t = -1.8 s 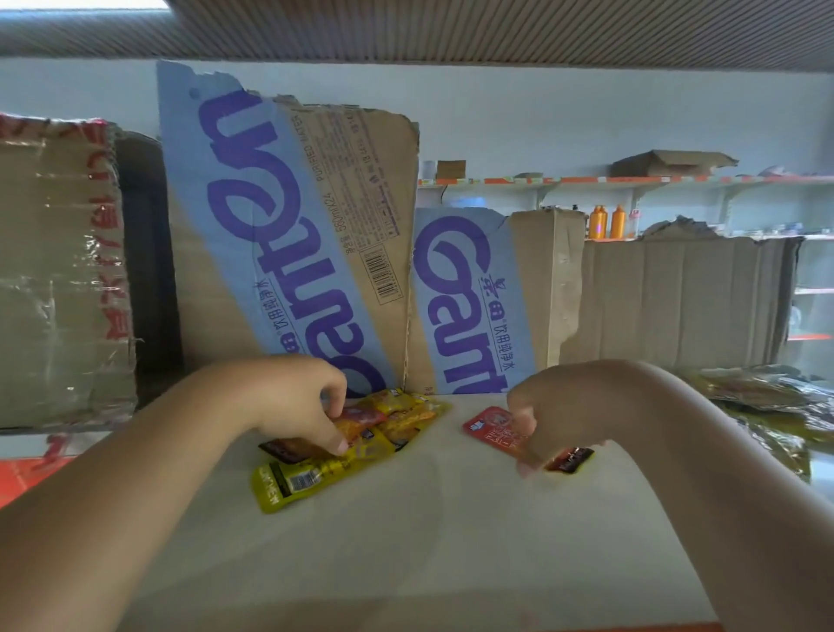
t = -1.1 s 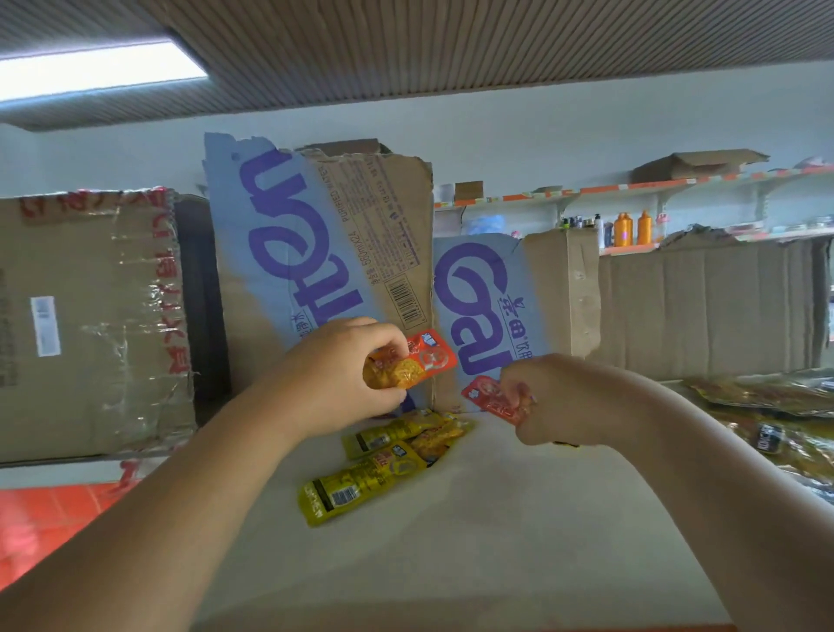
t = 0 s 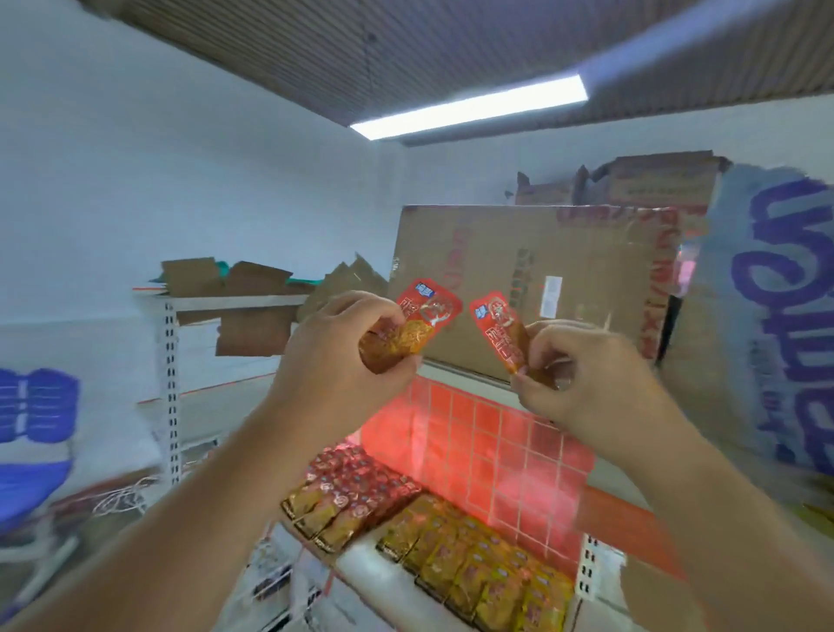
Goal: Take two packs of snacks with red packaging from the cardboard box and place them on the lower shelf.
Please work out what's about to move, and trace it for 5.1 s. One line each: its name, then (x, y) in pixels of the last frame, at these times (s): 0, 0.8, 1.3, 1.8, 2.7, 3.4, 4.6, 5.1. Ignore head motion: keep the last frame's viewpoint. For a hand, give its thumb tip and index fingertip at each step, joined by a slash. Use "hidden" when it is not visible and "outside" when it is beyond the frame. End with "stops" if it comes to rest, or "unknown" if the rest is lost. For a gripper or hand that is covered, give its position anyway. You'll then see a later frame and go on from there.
red snack pack: (408, 326) (181, 389) (234, 396) (262, 436) (260, 474) (261, 479) stops
red snack pack: (506, 336) (265, 387) (282, 396) (279, 431) (268, 470) (269, 476) stops
left hand: (417, 360)/(404, 326) (185, 408)/(176, 381) (239, 405)/(234, 383) (263, 438)/(264, 406) (264, 455)/(272, 443) (260, 463)/(278, 442) (281, 448)/(282, 449) (284, 441)/(285, 446)
right hand: (516, 380)/(539, 382) (262, 415)/(275, 409) (274, 415)/(289, 411) (270, 448)/(285, 440) (258, 466)/(282, 473) (259, 475)/(283, 480) (317, 481)/(322, 480) (309, 466)/(311, 466)

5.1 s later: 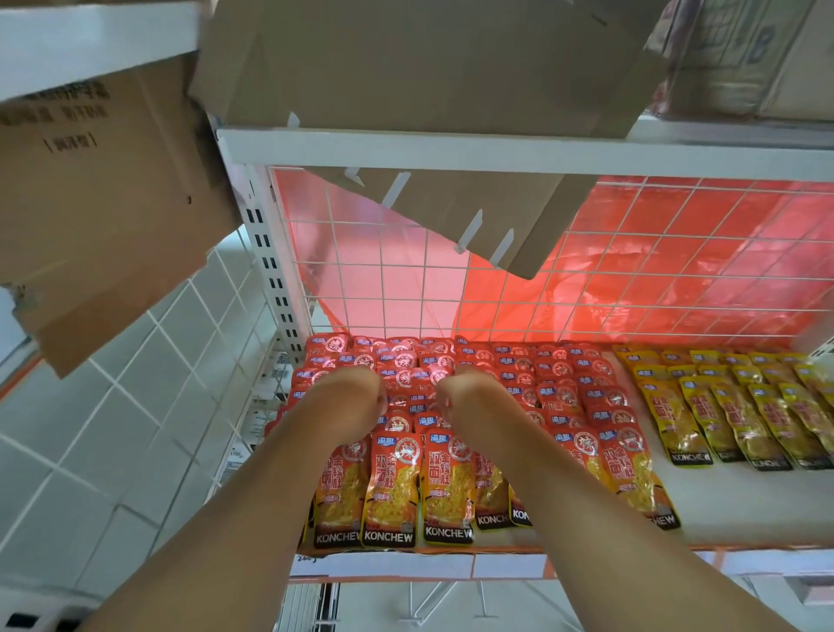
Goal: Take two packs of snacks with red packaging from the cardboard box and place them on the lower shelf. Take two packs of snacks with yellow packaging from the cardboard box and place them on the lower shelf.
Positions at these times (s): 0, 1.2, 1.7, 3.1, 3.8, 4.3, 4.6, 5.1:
left hand: (373, 401)/(371, 405) (417, 436)/(413, 406) (657, 330)/(667, 281) outside outside outside outside outside
right hand: (454, 410)/(447, 405) (452, 461)/(460, 453) (716, 323)/(722, 299) unknown

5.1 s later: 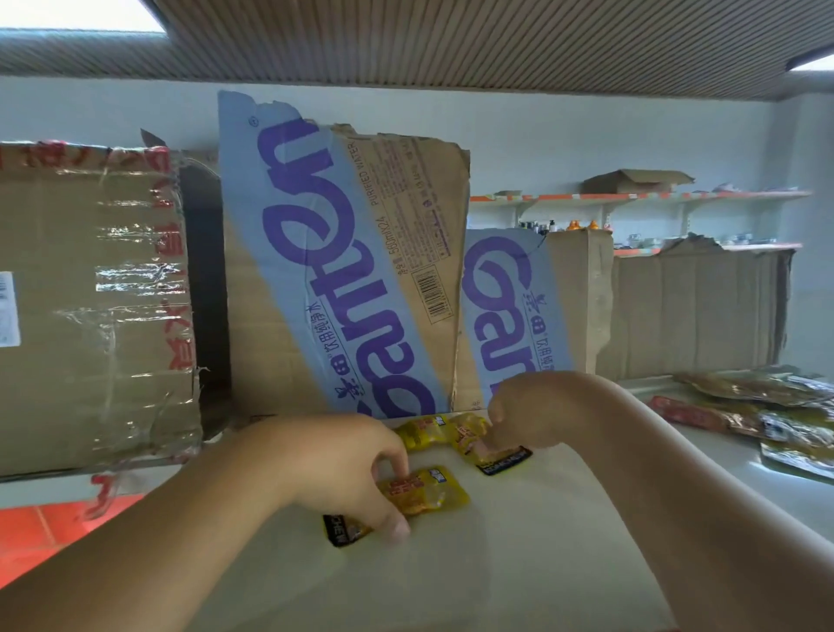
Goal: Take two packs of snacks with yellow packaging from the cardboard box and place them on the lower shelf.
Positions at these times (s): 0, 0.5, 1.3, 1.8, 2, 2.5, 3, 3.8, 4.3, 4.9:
yellow snack pack: (401, 500) (380, 503) (376, 502) (375, 503) (375, 504) (381, 496) (395, 370) hidden hidden outside
yellow snack pack: (486, 443) (541, 440) (515, 456) (513, 458) (531, 437) (541, 468) (503, 397) outside hidden outside
left hand: (414, 538)/(414, 477) (394, 536)/(390, 481) (390, 533)/(384, 477) (391, 535)/(386, 480) (392, 533)/(386, 480) (395, 529)/(394, 469) (383, 412)/(381, 360) outside unknown
right hand: (476, 443)/(513, 443) (537, 442)/(544, 439) (504, 452)/(511, 437) (476, 447)/(497, 433) (506, 396)/(513, 410) (516, 495)/(508, 444) (473, 399)/(494, 375) outside unknown

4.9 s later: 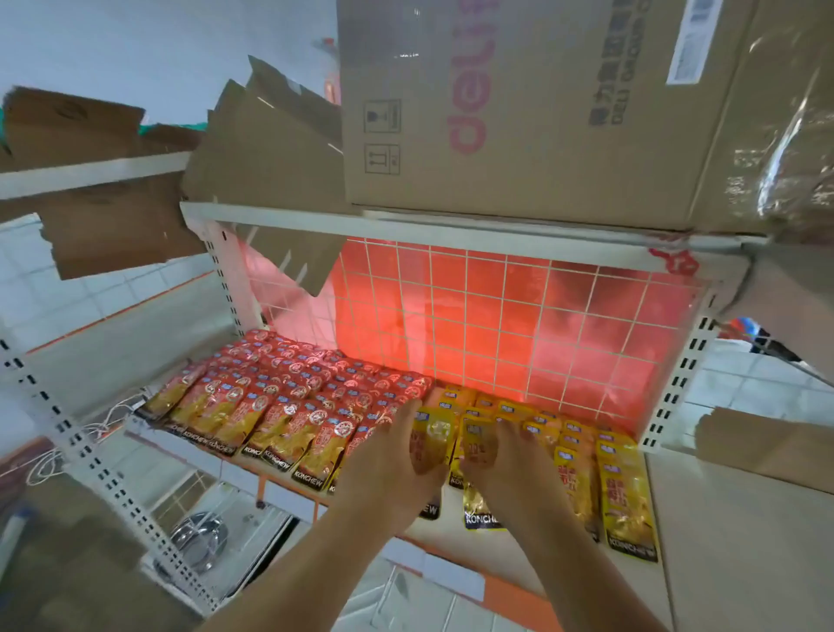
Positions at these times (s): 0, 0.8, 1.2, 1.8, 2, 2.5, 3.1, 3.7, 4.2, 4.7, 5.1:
yellow snack pack: (431, 450) (437, 452) (443, 463) (428, 466) (425, 459) stops
yellow snack pack: (480, 466) (463, 467) stops
left hand: (448, 459)/(415, 388) (444, 455)/(437, 427) (447, 459)/(439, 422) (444, 426)/(434, 395) (442, 371)/(446, 343) (459, 280)/(473, 261) unknown
right hand: (461, 458)/(486, 436) (452, 455)/(475, 443) (451, 457)/(478, 445) (461, 435)/(477, 432) (460, 379)/(475, 373) (495, 283)/(505, 274) unknown

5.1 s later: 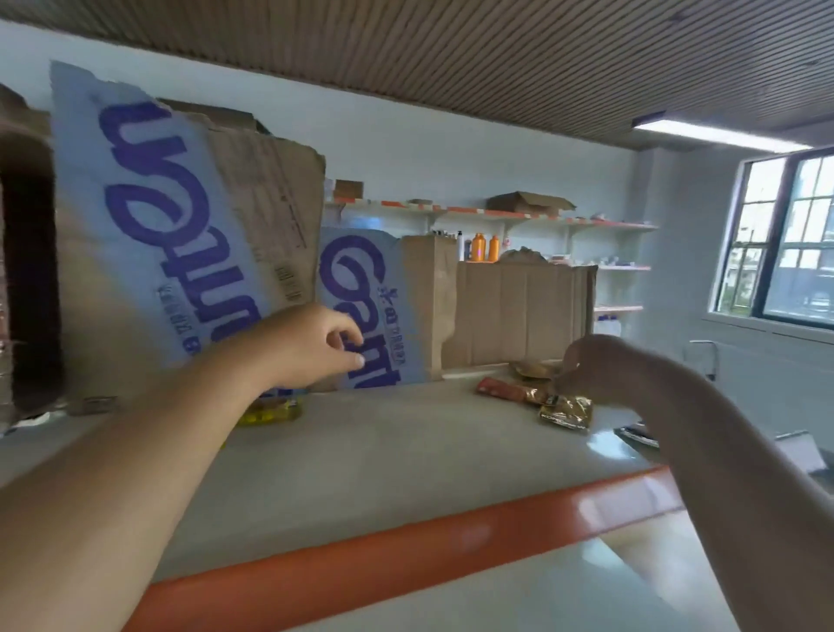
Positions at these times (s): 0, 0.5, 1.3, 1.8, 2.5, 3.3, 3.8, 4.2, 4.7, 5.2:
yellow snack pack: (265, 413) (253, 422) (324, 453) (329, 434) (176, 420) hidden hidden outside outside outside
yellow snack pack: (567, 412) (550, 408) (423, 428) (437, 421) (344, 416) hidden outside outside outside outside
left hand: (369, 359)/(369, 341) (281, 437)/(301, 401) (354, 476)/(365, 419) (341, 457)/(338, 413) (216, 462)/(186, 377) unknown
right hand: (546, 383)/(566, 381) (524, 433)/(528, 396) (420, 453)/(425, 422) (426, 439)/(436, 415) (316, 412)/(333, 384) unknown

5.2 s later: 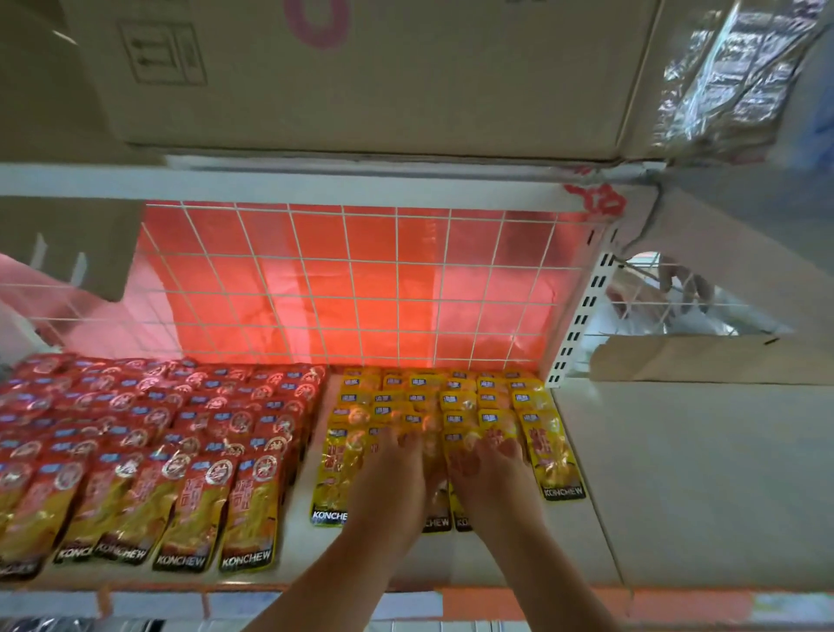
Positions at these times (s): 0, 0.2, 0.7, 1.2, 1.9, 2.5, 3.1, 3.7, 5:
yellow snack pack: (431, 472) (432, 473) (422, 490) (422, 490) hidden hidden hidden hidden hidden
left hand: (447, 469)/(421, 434) (431, 470)/(421, 431) (444, 433)/(437, 392) (495, 213)/(508, 161) unknown
right hand: (451, 460)/(467, 442) (453, 465)/(467, 439) (462, 425)/(468, 412) (516, 184)/(527, 165) unknown

